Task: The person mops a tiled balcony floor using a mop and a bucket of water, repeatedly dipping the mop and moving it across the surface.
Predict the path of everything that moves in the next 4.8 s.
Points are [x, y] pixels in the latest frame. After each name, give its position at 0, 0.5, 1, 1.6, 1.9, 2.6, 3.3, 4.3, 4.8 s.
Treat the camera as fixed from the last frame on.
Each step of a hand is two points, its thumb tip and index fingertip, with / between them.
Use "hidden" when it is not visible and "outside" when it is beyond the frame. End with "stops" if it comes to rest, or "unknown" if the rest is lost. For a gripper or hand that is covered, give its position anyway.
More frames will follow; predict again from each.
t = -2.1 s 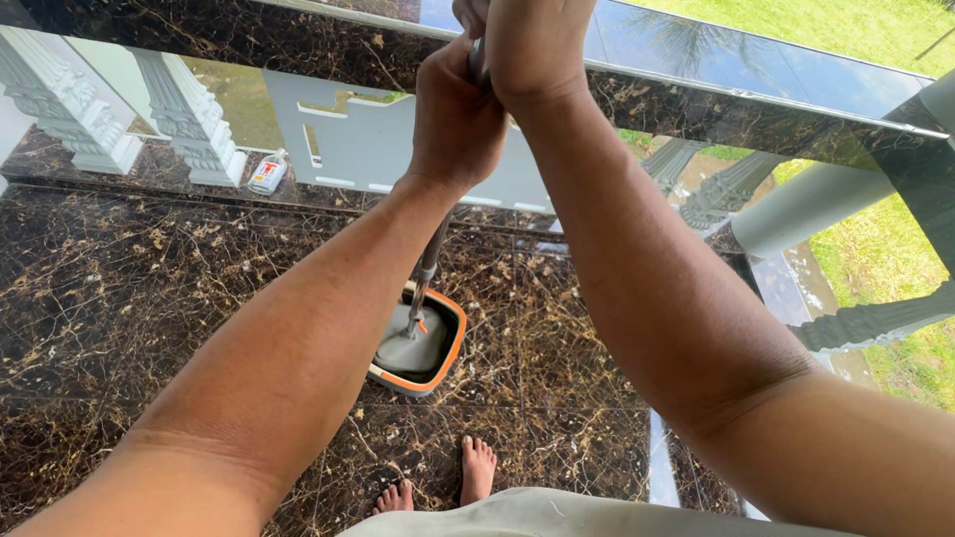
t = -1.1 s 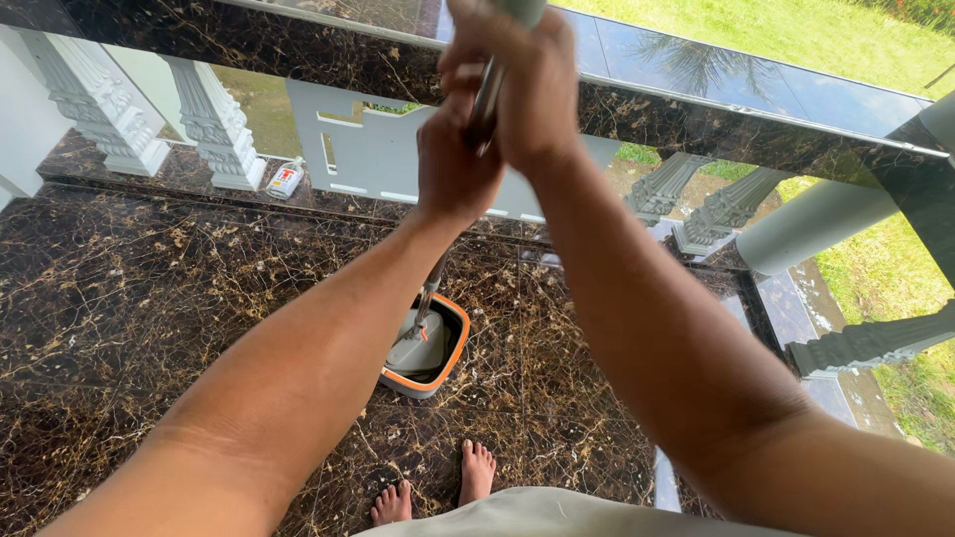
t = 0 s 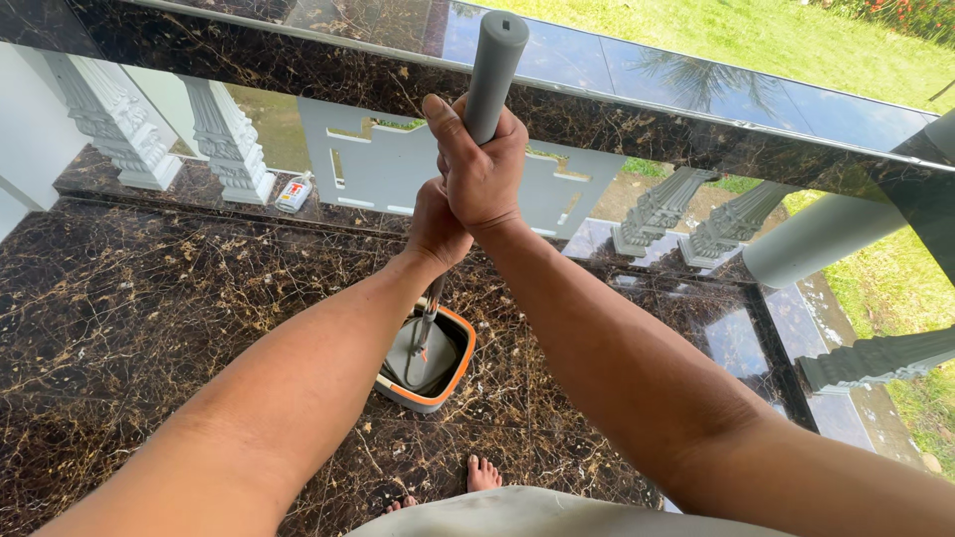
gray flat mop with metal handle: [436, 291] [458, 213] [446, 262] [445, 276] [462, 208] [449, 262] [473, 244] [517, 276] [608, 384]
left hand: [489, 203]/[482, 208] outside/[551, 12] [535, 105]/[527, 131] [507, 174]/[505, 174] [566, 8]/[549, 49] [532, 123]/[520, 145] [494, 266]/[481, 263] [548, 295]/[516, 316] [666, 406]/[602, 423]

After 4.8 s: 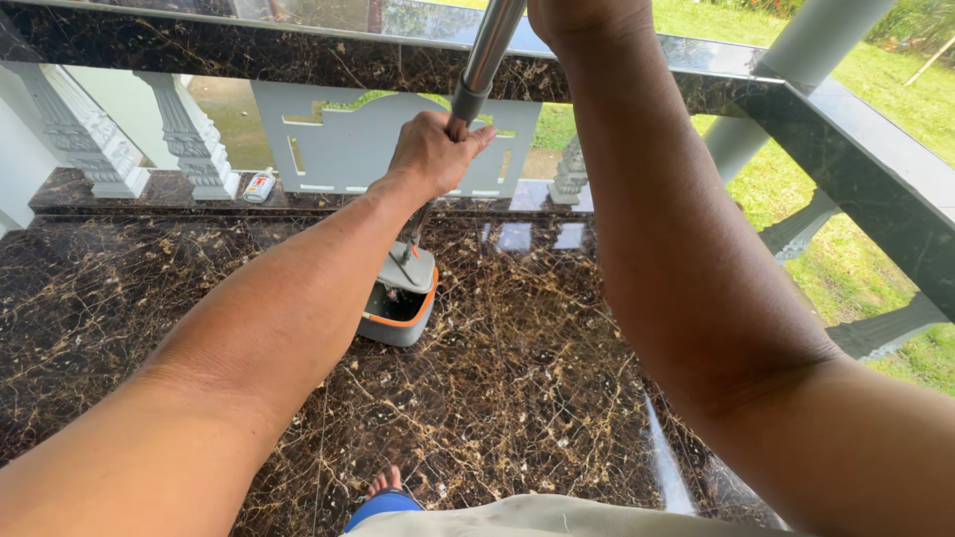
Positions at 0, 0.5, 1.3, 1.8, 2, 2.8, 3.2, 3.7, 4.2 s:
gray flat mop with metal handle: [457, 128] [527, 269] outside outside outside hidden hidden hidden outside
left hand: [492, 134]/[463, 163] [582, 265]/[549, 259] outside outside outside unknown

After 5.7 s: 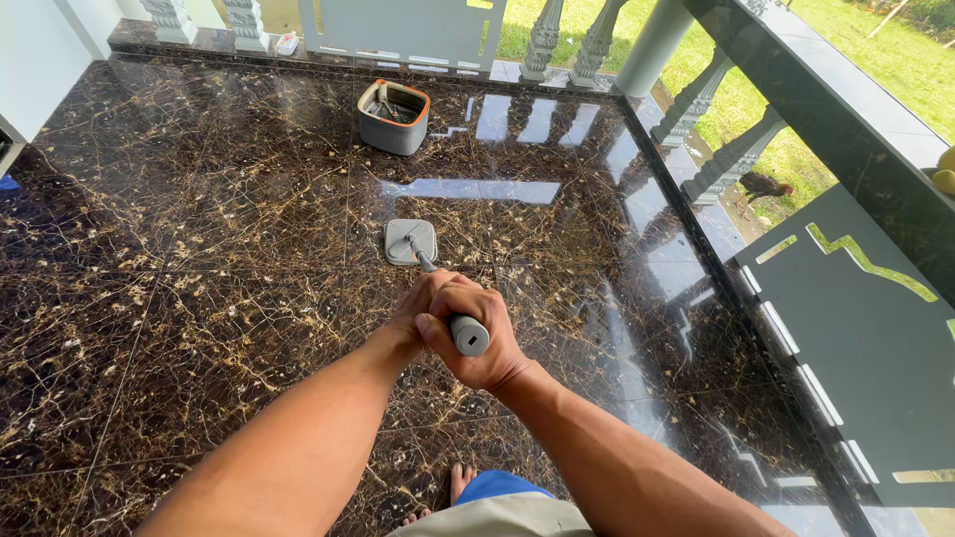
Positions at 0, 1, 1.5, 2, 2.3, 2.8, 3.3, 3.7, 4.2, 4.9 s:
gray flat mop with metal handle: [428, 267] outside [375, 502] [348, 263] [340, 176] [352, 99] [355, 90] [332, 120] [297, 227] [278, 445]
left hand: [474, 309]/[464, 300] outside [466, 508]/[446, 500] [401, 309]/[395, 300] [392, 235]/[392, 223] [385, 156]/[385, 149] [386, 142]/[382, 150] [388, 168]/[381, 172] [390, 255]/[380, 252] [343, 423]/[332, 404]
right hand: [424, 322]/[444, 328] outside outside [324, 314]/[346, 317] [325, 195]/[344, 202] [330, 107]/[345, 114] [335, 90]/[350, 99] [324, 124]/[343, 136] [310, 217]/[337, 237] outside

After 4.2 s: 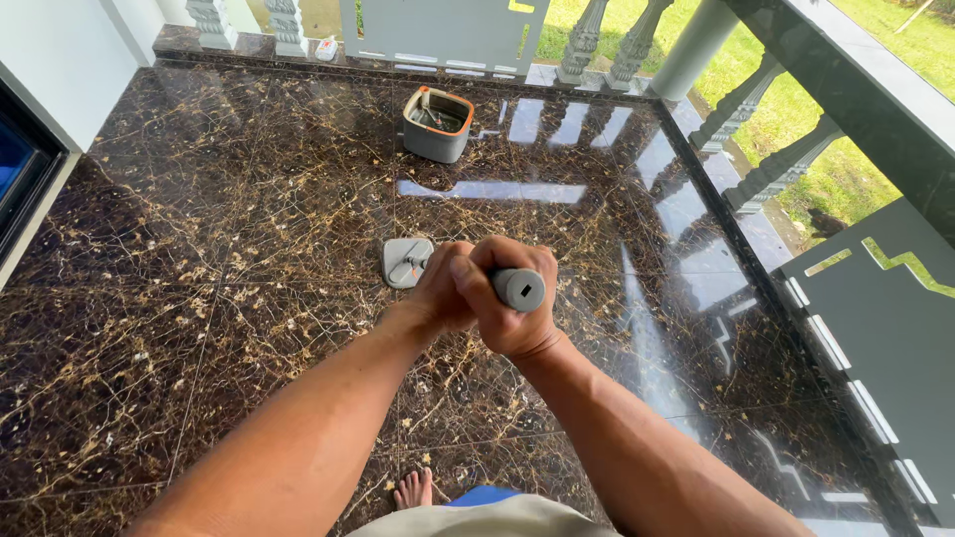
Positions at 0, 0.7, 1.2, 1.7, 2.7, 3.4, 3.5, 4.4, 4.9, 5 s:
gray flat mop with metal handle: [421, 265] [451, 501] [394, 372] [341, 181] [320, 152] [282, 278] [277, 270] [266, 98] [286, 49] [294, 41]
left hand: [495, 286]/[484, 282] [471, 463]/[458, 443] [436, 400]/[438, 381] [392, 234]/[391, 215] [387, 214]/[380, 200] [387, 299]/[378, 292] [381, 300]/[371, 289] [297, 166]/[305, 145] [322, 108]/[331, 104] [328, 99]/[334, 93]
right hand: [459, 266]/[482, 284] outside [402, 467]/[416, 462] [321, 190]/[339, 207] [305, 155]/[327, 179] [259, 308]/[298, 308] [249, 313]/[288, 311] [240, 116]/[242, 108] [265, 48]/[265, 43] [275, 39]/[275, 35]

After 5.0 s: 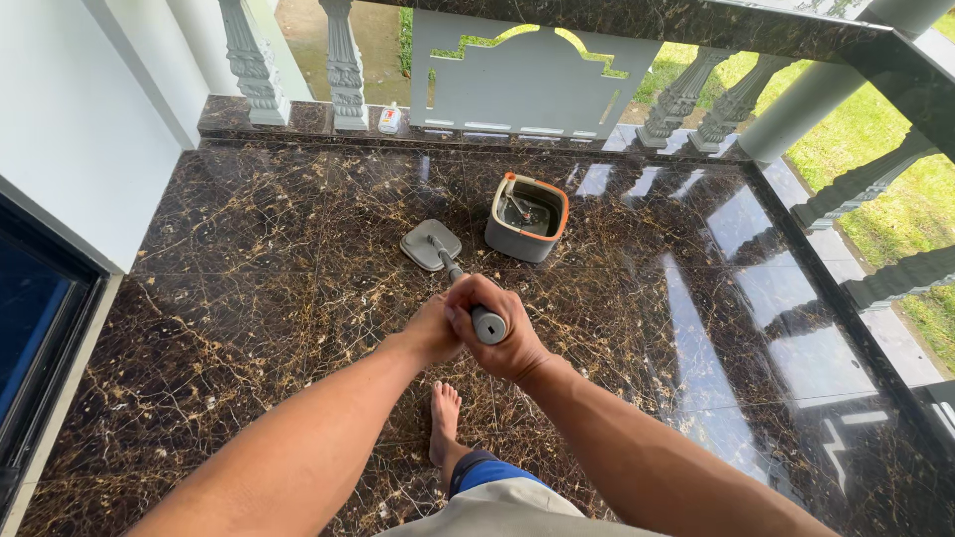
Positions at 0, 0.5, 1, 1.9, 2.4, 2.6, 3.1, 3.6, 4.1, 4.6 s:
gray flat mop with metal handle: [452, 268] [449, 156] [454, 129] [425, 245] [422, 283] [419, 254] [430, 156] [424, 97] [422, 101] [413, 196]
left hand: [480, 319]/[482, 301] [474, 208]/[476, 180] [461, 156]/[462, 143] [494, 287]/[485, 283] [494, 323]/[486, 315] [474, 299]/[468, 291] [451, 210]/[450, 203] [439, 150]/[436, 148] [447, 155]/[442, 154] [451, 256]/[442, 258]
right hand: [453, 313]/[454, 306] [459, 170]/[459, 164] [435, 106]/[444, 115] [437, 263]/[469, 284] [440, 304]/[457, 323] [430, 272]/[446, 287] [419, 169]/[438, 176] [419, 102]/[433, 110] [413, 108]/[432, 116] [399, 240]/[428, 250]

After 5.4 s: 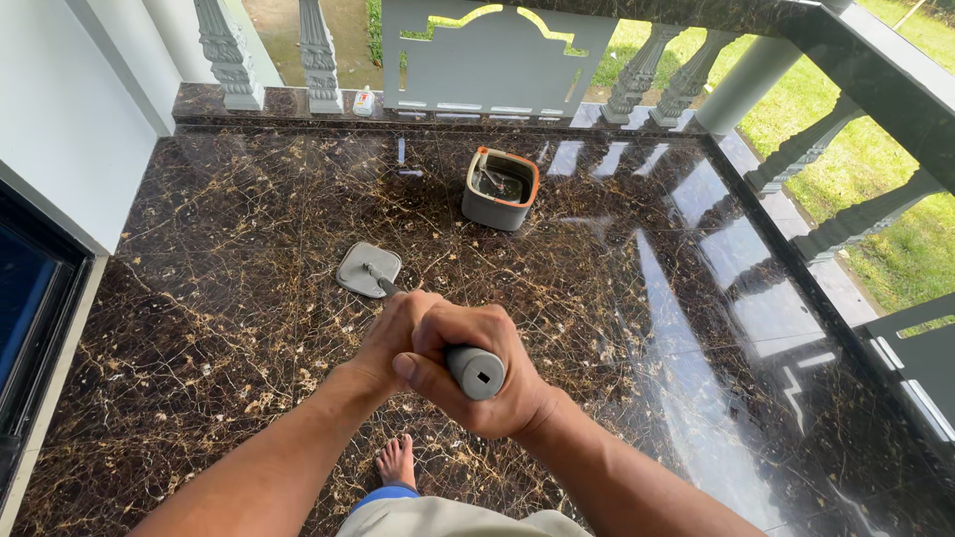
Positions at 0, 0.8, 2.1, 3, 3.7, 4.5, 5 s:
gray flat mop with metal handle: [389, 288] [337, 195] [289, 53] [248, 193] [217, 194] [182, 97] [177, 62]
left hand: [457, 340]/[443, 334] [373, 254]/[369, 256] [338, 102]/[332, 107] [336, 234]/[335, 231] [316, 235]/[304, 244] [228, 152]/[222, 159] [231, 110]/[228, 116]
right hand: [409, 372]/[449, 373] [319, 257]/[346, 256] [275, 53]/[296, 60] [231, 190]/[280, 199] [195, 198]/[231, 210] [123, 122]/[150, 129] [132, 77]/[159, 84]

